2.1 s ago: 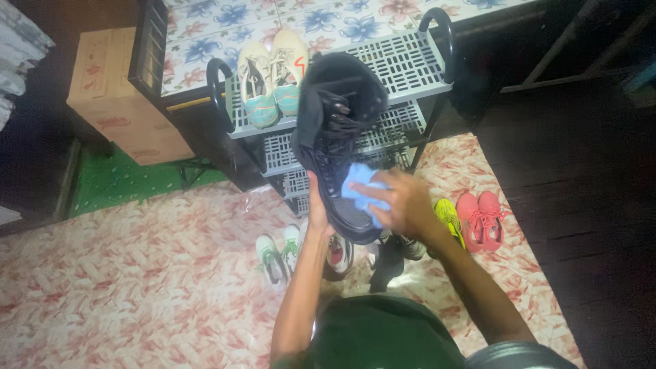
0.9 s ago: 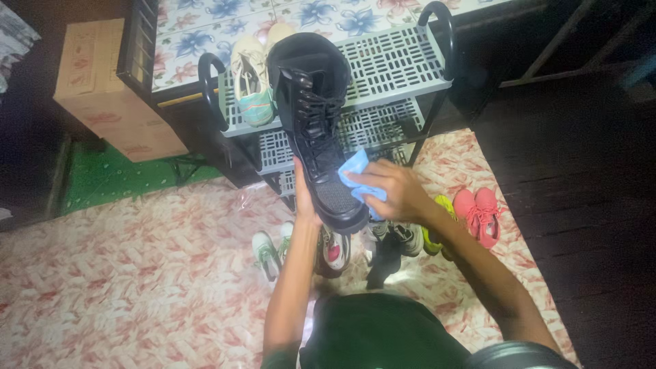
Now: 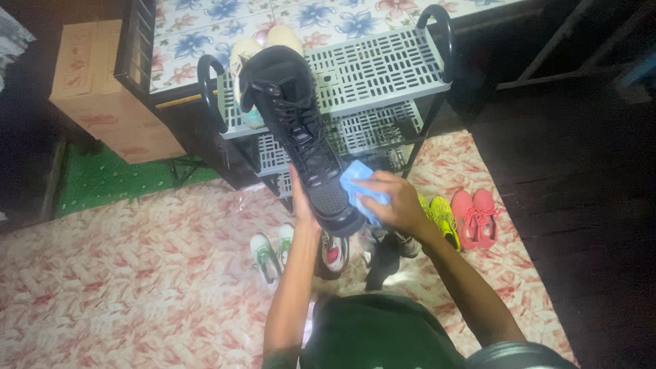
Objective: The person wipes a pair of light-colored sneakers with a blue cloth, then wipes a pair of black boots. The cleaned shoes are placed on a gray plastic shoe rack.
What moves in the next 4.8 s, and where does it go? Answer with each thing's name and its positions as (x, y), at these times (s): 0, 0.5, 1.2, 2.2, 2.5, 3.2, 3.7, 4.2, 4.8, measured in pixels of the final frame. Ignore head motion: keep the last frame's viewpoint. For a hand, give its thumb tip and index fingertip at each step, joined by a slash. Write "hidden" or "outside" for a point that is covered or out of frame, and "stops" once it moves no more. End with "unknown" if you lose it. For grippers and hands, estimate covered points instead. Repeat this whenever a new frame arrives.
black boot: (304, 138) (314, 146) (347, 171) (351, 159) (341, 155) (342, 133) (341, 143) (337, 139) (350, 149)
blue cloth: (362, 189) (347, 220) (395, 194) (395, 196) (417, 176) (350, 172) (376, 135) (371, 152) (383, 66)
left hand: (291, 166)/(323, 161) (301, 165)/(345, 165) (297, 175)/(343, 181) (347, 215)/(346, 201) (333, 204)/(325, 184) (343, 187)/(341, 177) (344, 192)/(337, 175) (337, 189)/(335, 174) (335, 198)/(336, 195)
right hand: (362, 200)/(352, 180) (356, 249)/(336, 230) (384, 198)/(378, 137) (390, 176)/(391, 150) (424, 164)/(429, 148) (354, 190)/(358, 143) (367, 153)/(360, 147) (375, 184)/(358, 160) (384, 89)/(367, 73)

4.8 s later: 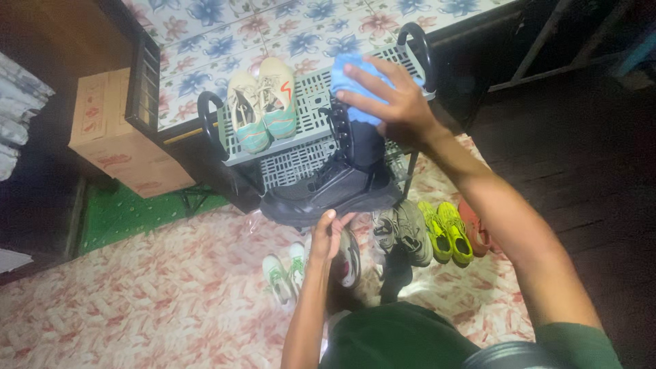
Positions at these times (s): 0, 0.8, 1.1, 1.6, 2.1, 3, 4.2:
black boot: (343, 166) (332, 162) (320, 148) (314, 157) (302, 165) (308, 167) (297, 203)
blue cloth: (359, 88) (351, 74) (352, 156) (332, 239) (347, 213) (340, 219) (323, 160)
left hand: (333, 214)/(334, 211) (299, 206)/(318, 185) (287, 196)/(319, 174) (294, 188)/(336, 177) (306, 188)/(326, 176) (301, 185)/(338, 173) (309, 182)/(338, 170)
right hand: (363, 109)/(344, 96) (354, 103)/(340, 85) (346, 178)/(346, 163) (336, 269)/(325, 273) (349, 242)/(338, 224) (337, 238)/(339, 221) (330, 181)/(329, 131)

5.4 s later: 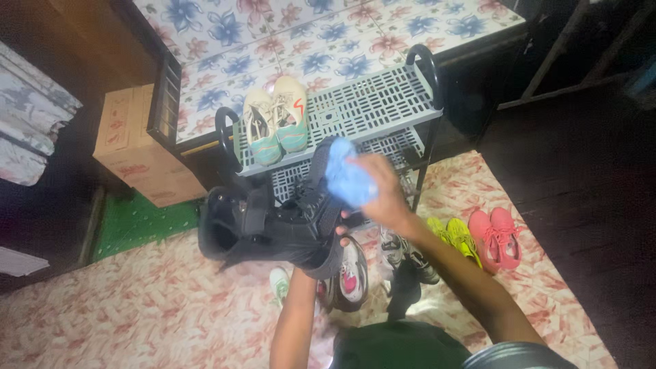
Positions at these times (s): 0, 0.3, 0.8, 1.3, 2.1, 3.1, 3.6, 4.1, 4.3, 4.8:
black boot: (287, 220) (288, 219) (304, 214) (304, 206) (347, 199) (360, 166) (355, 171) (353, 220) (359, 222) (367, 219)
blue cloth: (348, 174) (341, 219) (363, 138) (353, 207) (387, 185) (400, 205) (410, 188) (403, 216) (406, 210) (387, 224)
left hand: (303, 206)/(336, 191) (305, 197)/(331, 184) (319, 200)/(344, 193) (315, 195)/(328, 190) (322, 194)/(349, 184) (312, 205)/(339, 183) (278, 230)/(329, 181) (311, 235)/(344, 216) (320, 232)/(346, 217) (338, 227)/(357, 221)
right hand: (340, 189)/(349, 158) (339, 240)/(338, 210) (360, 150)/(365, 118) (354, 220)/(353, 188) (380, 185)/(378, 164) (391, 218)/(407, 192) (401, 199)/(416, 178) (393, 216)/(406, 200) (395, 207)/(407, 192) (385, 214)/(389, 206)

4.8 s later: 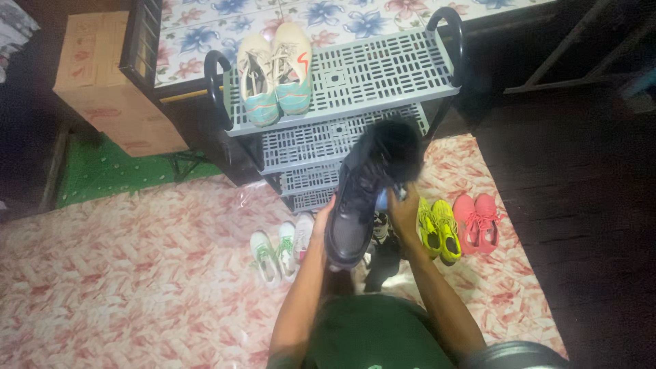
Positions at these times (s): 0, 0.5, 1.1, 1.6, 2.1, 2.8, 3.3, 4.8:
black boot: (367, 190) (370, 170) (362, 155) (358, 152) (353, 157) (361, 159) (350, 164) (372, 185)
blue cloth: (387, 197) (390, 183) (367, 193) (365, 179) (358, 192) (352, 223) (371, 206) (397, 93)
left hand: (335, 195)/(356, 190) (344, 190)/(346, 182) (361, 210)/(330, 158) (361, 204)/(331, 160) (353, 208)/(325, 161) (355, 194)/(335, 163) (346, 195)/(328, 167) (364, 214)/(348, 180)
right hand: (387, 187)/(392, 179) (369, 203)/(375, 179) (379, 226)/(362, 203) (371, 203)/(356, 182) (366, 215)/(350, 200) (359, 249)/(340, 234) (371, 222)/(364, 209) (405, 114)/(407, 94)

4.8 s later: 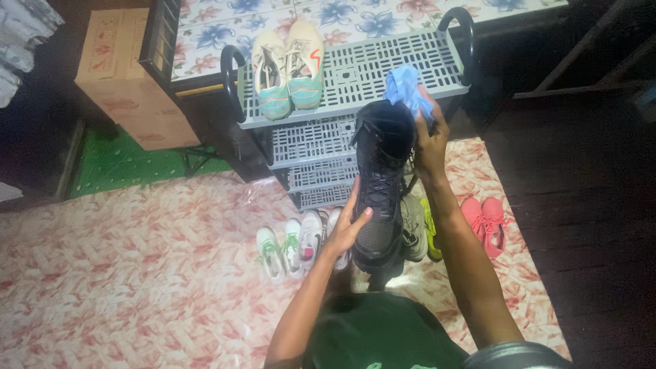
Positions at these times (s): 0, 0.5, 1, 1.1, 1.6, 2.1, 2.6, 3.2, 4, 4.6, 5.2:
black boot: (381, 182) (364, 161) (385, 142) (380, 140) (369, 153) (365, 151) (374, 160) (363, 149) (365, 139) (374, 147) (361, 144)
blue cloth: (409, 91) (385, 163) (377, 163) (376, 165) (374, 182) (376, 183) (388, 157) (375, 198) (378, 174) (404, 150) (379, 187)
left hand: (372, 211)/(357, 177) (359, 187)/(340, 159) (371, 197)/(353, 169) (370, 198)/(353, 170) (361, 195)/(345, 168) (356, 192)/(341, 158) (368, 187)/(352, 159) (354, 188)/(340, 156) (360, 175)/(343, 146) (362, 177)/(347, 149) (354, 178)/(339, 152)
right hand: (417, 113)/(419, 92) (390, 174)/(387, 147) (368, 191)/(364, 158) (365, 197)/(359, 163) (383, 211)/(364, 185) (389, 211)/(371, 188) (403, 183)/(387, 156) (393, 223)/(372, 206) (397, 199)/(379, 174) (406, 172)/(400, 147) (394, 222)/(377, 192)

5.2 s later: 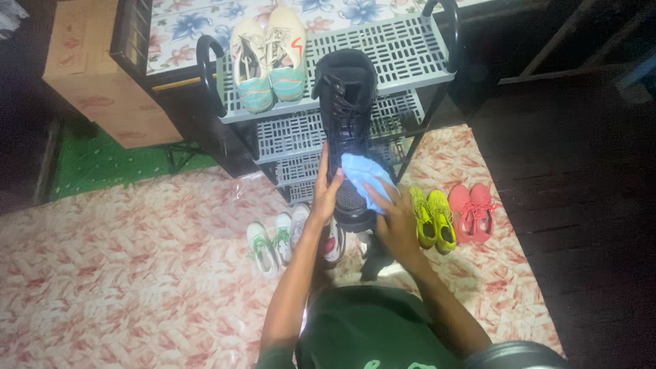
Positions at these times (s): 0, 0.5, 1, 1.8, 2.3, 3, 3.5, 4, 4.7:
black boot: (347, 135) (361, 155) (381, 182) (405, 155) (392, 147) (368, 73) (360, 17) (352, 20) (352, 32)
blue cloth: (367, 179) (394, 151) (396, 96) (493, 157) (451, 182) (387, 132) (370, 74) (362, 79) (362, 89)
left hand: (342, 170)/(325, 144) (351, 188)/(340, 155) (351, 202)/(362, 176) (312, 179)/(347, 158) (353, 160)/(367, 151) (335, 95)/(357, 93) (333, 65)/(351, 68) (334, 65)/(334, 50) (345, 80)/(328, 54)
right hand: (383, 213)/(365, 184) (400, 156)/(396, 135) (447, 117)/(422, 110) (460, 157)/(483, 147) (427, 188)/(475, 171) (366, 138)/(388, 107) (357, 86)/(374, 62) (353, 92)/(372, 64) (354, 92)/(370, 69)

